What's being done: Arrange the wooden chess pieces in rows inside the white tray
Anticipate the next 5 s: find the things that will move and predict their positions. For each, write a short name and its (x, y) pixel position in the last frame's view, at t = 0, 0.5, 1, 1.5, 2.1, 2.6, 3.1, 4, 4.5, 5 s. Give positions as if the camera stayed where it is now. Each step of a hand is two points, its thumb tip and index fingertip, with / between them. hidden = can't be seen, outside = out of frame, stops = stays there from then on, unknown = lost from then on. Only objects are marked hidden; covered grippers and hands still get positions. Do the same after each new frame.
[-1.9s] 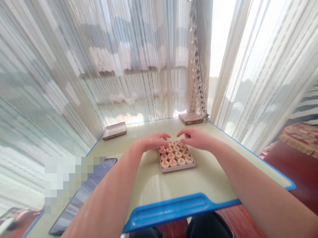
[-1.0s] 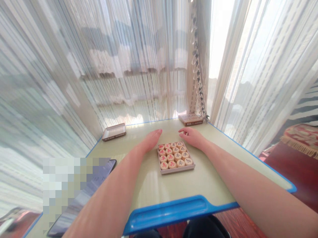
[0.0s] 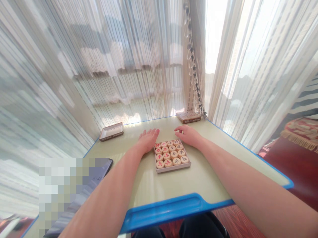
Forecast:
left hand: (158, 135)/(156, 130) (158, 137)/(158, 132) (158, 137)/(159, 132) (158, 138)/(160, 133) (157, 139)/(159, 133) (158, 139)/(159, 134) stops
right hand: (177, 133)/(175, 132) (176, 140)/(174, 140) (176, 139)/(175, 141) (177, 140)/(174, 141) (177, 139)/(175, 141) (177, 139)/(176, 141) (176, 139)/(175, 141) (185, 153)/(183, 152) (184, 155)/(181, 154) (184, 155)/(180, 154)

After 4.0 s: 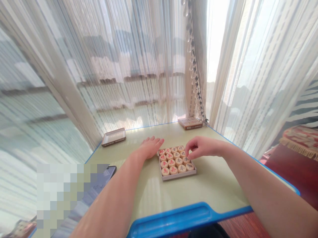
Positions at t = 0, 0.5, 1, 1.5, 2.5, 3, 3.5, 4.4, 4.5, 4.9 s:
right hand: (190, 159)/(188, 158) (189, 161)/(185, 160) (189, 161)/(185, 160) (192, 167)/(189, 166) (187, 158)/(185, 157) (188, 161)/(186, 160) (185, 140)/(183, 141) (191, 158)/(188, 157) (193, 164)/(188, 162) (192, 169)/(188, 165)

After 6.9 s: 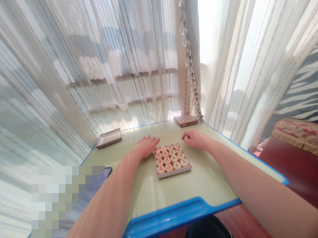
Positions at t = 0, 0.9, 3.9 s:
right hand: (187, 140)/(183, 141) (181, 139)/(180, 140) (113, 138)/(115, 136)

